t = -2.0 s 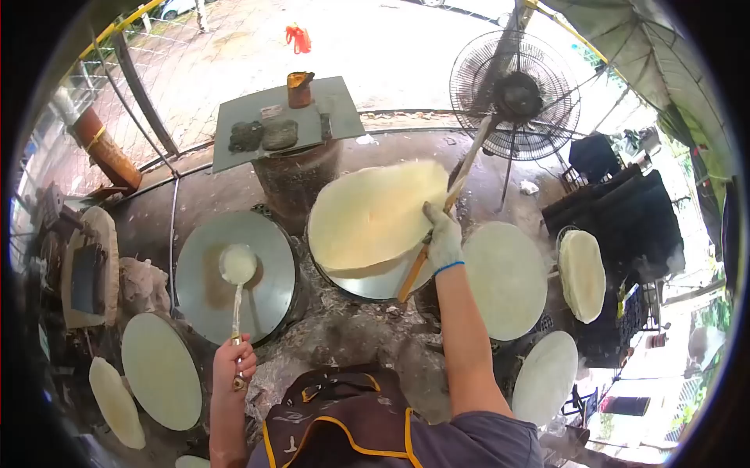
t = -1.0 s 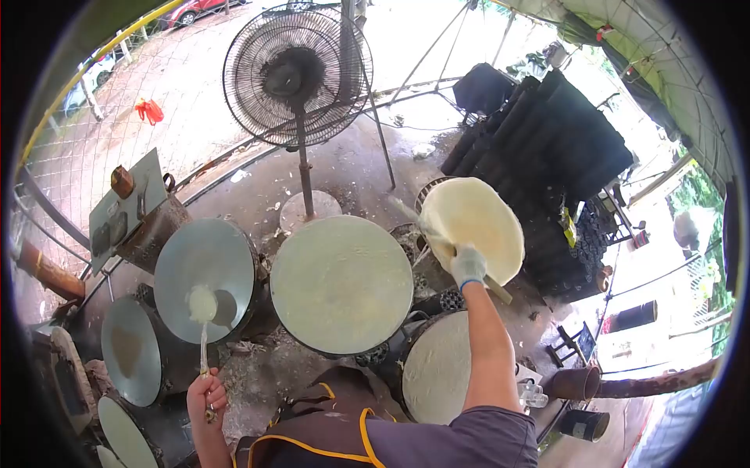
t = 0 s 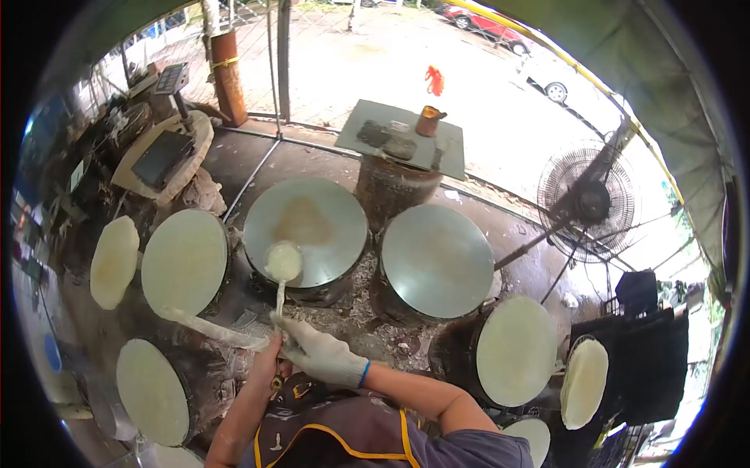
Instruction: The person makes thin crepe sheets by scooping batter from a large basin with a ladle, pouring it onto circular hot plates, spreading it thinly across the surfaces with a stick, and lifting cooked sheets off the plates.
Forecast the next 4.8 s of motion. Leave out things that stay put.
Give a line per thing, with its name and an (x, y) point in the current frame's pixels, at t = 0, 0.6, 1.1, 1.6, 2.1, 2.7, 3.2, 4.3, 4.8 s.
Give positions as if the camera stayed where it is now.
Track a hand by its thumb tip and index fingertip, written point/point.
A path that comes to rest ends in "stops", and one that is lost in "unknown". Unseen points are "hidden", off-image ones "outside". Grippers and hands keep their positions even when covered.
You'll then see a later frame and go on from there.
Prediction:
long-handled metal ladle: (281, 292) (232, 266) (252, 236) (269, 223) (287, 221) (224, 266) (187, 279) (151, 351) (153, 379)
wooden spreading stick: (252, 342) (259, 311) (277, 274) (292, 261) (297, 267) (231, 315) (209, 315) (179, 378) (183, 400)
dark square wiping pad: (400, 149) (395, 148) (399, 154) (402, 214) (489, 256) (392, 295) (362, 235) (248, 251) (260, 270)
left hand: (277, 333)/(286, 341) (225, 305)/(237, 301) (243, 266)/(255, 262) (259, 250)/(271, 248) (268, 246)/(282, 246) (203, 294)/(216, 296) (180, 306)/(190, 302) (158, 380)/(163, 374) (163, 404)/(167, 397)
right hand: (289, 349)/(282, 315) (399, 139)/(403, 125) (396, 139)/(396, 139) (405, 209)/(400, 199) (485, 249)/(495, 243) (374, 310)/(383, 287) (351, 236)/(357, 222) (245, 262)/(233, 258) (255, 283)/(239, 279)

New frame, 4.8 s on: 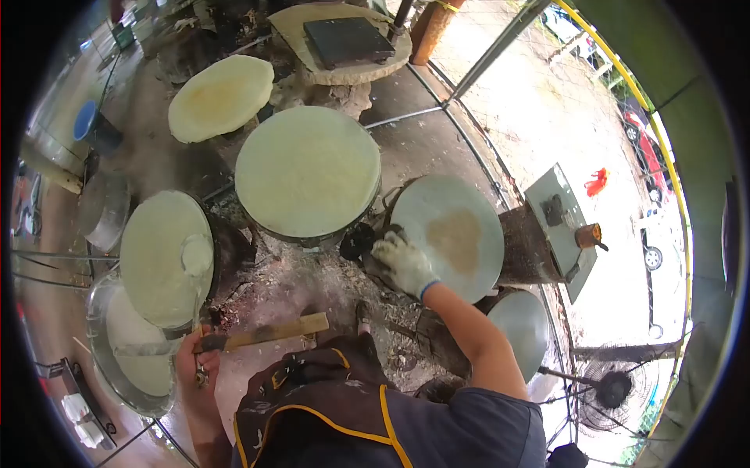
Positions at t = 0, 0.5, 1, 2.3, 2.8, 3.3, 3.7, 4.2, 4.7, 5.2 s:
long-handled metal ladle: (197, 292) (245, 272) (303, 287) (345, 335) (160, 360) (127, 373) (153, 378) hidden (91, 353) (438, 383)
wooden spreading stick: (225, 342) (253, 328) (307, 343) (372, 397) (200, 312) (128, 341) (148, 350) (56, 367) (115, 320) (441, 422)
dark square wiping pad: (388, 246) (417, 296) (491, 261) (569, 253) stops
left hand: (194, 330)/(205, 327) (221, 305)/(235, 306) (276, 324)/(290, 323) (335, 377)/(342, 376) (185, 389)/(188, 388) (144, 386)/(146, 390) (172, 394)/(175, 399) (62, 394)/(63, 393) (109, 386)/(109, 392) (402, 409)/(400, 410)
right hand: (389, 270)/(376, 252) (412, 320)/(423, 300) (499, 274)/(510, 264) (416, 399)/(395, 370) (223, 338)/(216, 314) (128, 342)/(131, 334) (150, 351)/(154, 348) (56, 369)/(58, 368) (124, 334)/(123, 317) (444, 441)/(446, 425)

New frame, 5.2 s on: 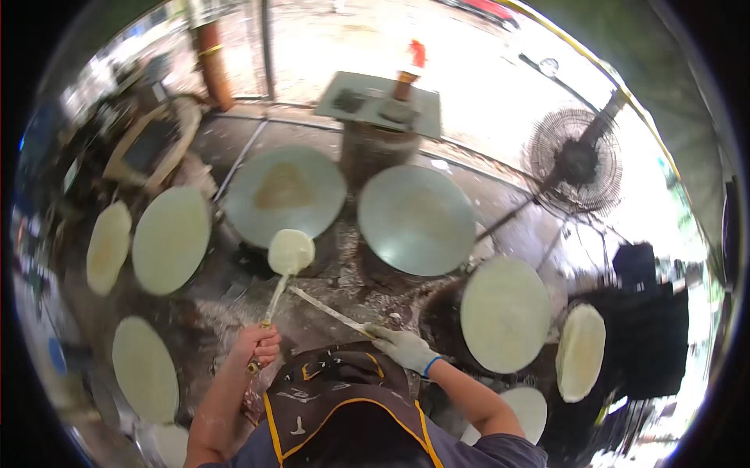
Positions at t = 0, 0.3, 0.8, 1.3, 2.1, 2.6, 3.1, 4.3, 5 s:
long-handled metal ladle: (281, 287) (437, 213) (442, 203) (423, 170) (383, 169) (355, 166) (336, 192) (365, 253) (258, 173)
wooden spreading stick: (357, 326) (449, 280) (449, 255) (443, 242) (430, 219) (417, 209) (442, 227) (448, 240) (358, 265)
left hand: (272, 329)/(269, 331) (405, 263)/(402, 259) (408, 223)/(410, 217) (384, 190)/(389, 181) (329, 182)/(348, 172) (319, 213)/(319, 203) (331, 237)/(328, 233) (332, 311)/(331, 291) (239, 251)/(245, 239)
right hand: (379, 342)/(372, 326) (445, 295)/(449, 284) (442, 265)/(450, 263) (439, 245)/(443, 245) (425, 224)/(427, 223) (427, 222)/(422, 224) (446, 232)/(442, 237) (454, 251)/(449, 250) (344, 270)/(349, 270)

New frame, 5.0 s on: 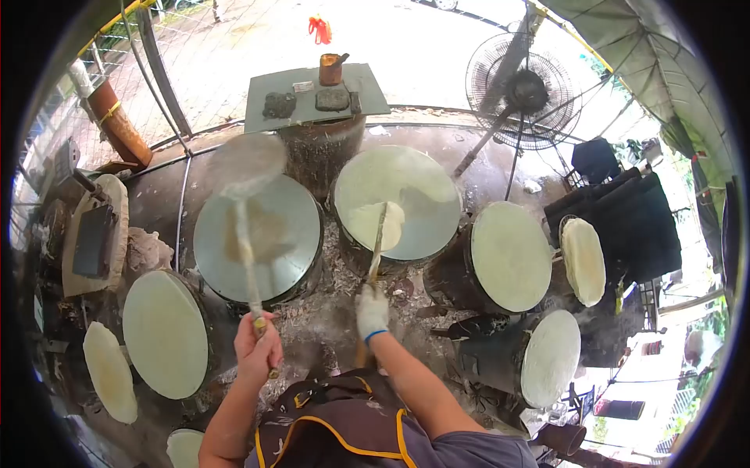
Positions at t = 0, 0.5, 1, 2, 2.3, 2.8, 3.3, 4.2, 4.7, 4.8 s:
long-handled metal ladle: (244, 234) (239, 293) (346, 284) (371, 251) (368, 263) (406, 269) (395, 238) (392, 249) (271, 215) (262, 214)
wooden spreading stick: (374, 271) (374, 283) (444, 271) (448, 243) (450, 245) (465, 215) (449, 241) (425, 252) (323, 240) (314, 242)
left hand: (272, 330)/(269, 314) (262, 366)/(261, 350) (363, 353)/(361, 340) (369, 320)/(370, 305) (366, 315)/(365, 307) (402, 313)/(404, 308) (404, 283)/(398, 280) (394, 306)/(396, 298) (276, 264)/(270, 256) (260, 258)/(256, 250)
right hand: (363, 284)/(365, 280) (370, 290)/(370, 288) (447, 283)/(443, 282) (449, 250)/(447, 238) (446, 249)/(444, 242) (462, 227)/(457, 223) (461, 252)/(452, 248) (436, 274)/(430, 264) (327, 262)/(333, 249) (320, 268)/(329, 255)

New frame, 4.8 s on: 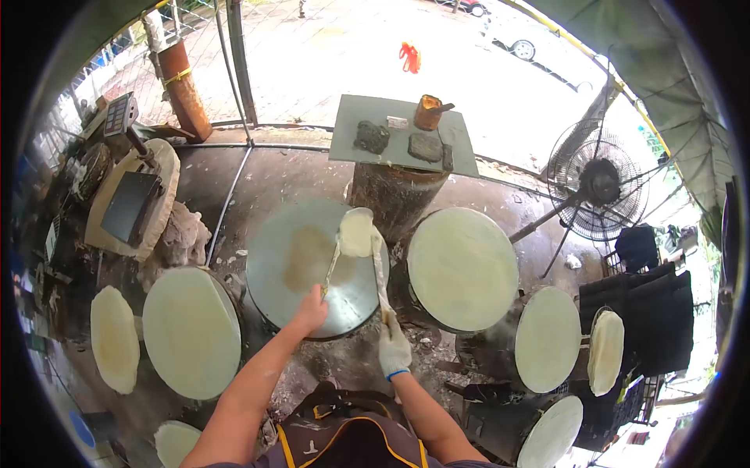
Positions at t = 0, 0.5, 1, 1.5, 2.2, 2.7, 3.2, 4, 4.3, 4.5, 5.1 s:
long-handled metal ladle: (336, 255) (302, 228) (269, 230) (251, 258) (207, 279) (198, 354) (221, 380) (246, 384) (229, 391) (210, 405) (185, 430)
wooden spreading stick: (383, 298) (343, 283) (353, 275) (306, 264) (306, 263) (334, 281) (375, 280) (353, 280) (354, 319) (347, 350) (302, 354)
left hand: (323, 300)/(320, 289) (272, 274)/(274, 260) (236, 276)/(242, 252) (214, 303)/(222, 286) (234, 336)/(231, 322) (237, 389)/(230, 379) (262, 410)/(252, 401) (286, 419)/(278, 409) (258, 429)/(256, 419) (235, 445)/(235, 439) (205, 467)/(205, 462)
right hand: (384, 326)/(394, 314) (344, 298)/(351, 290) (349, 285)/(352, 278) (321, 278)/(323, 272) (326, 276)/(322, 274) (355, 279)/(355, 283) (390, 277)/(398, 279) (370, 275)/(365, 276) (378, 321)/(370, 318) (350, 362)/(344, 359) (296, 367)/(300, 361)

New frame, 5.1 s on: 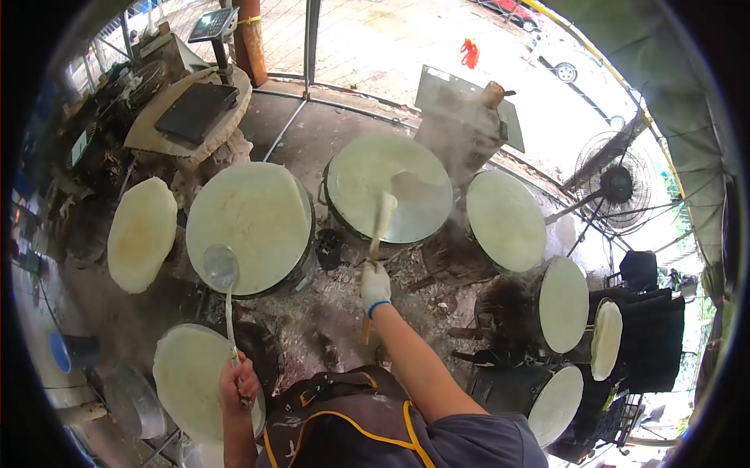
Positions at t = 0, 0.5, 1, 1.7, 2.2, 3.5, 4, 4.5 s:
long-handled metal ladle: (229, 310) (281, 301) (399, 276) (392, 255) (382, 253) (420, 216) (336, 343) outside
wooden spreading stick: (374, 252) (397, 263) (455, 243) (458, 202) (463, 219) (466, 221) (390, 275) (179, 335)
left hand: (237, 363)/(240, 356) (285, 356)/(291, 344) (404, 339)/(408, 329) (391, 320)/(397, 309) (387, 313)/(388, 303) (428, 259)/(429, 257) (363, 377)/(362, 372) outside
right hand: (366, 263)/(366, 261) (407, 274)/(403, 275) (464, 259)/(461, 259) (461, 214)/(458, 208) (460, 228)/(455, 225) (468, 236)/(460, 231) (397, 299)/(391, 296) (187, 344)/(190, 332)

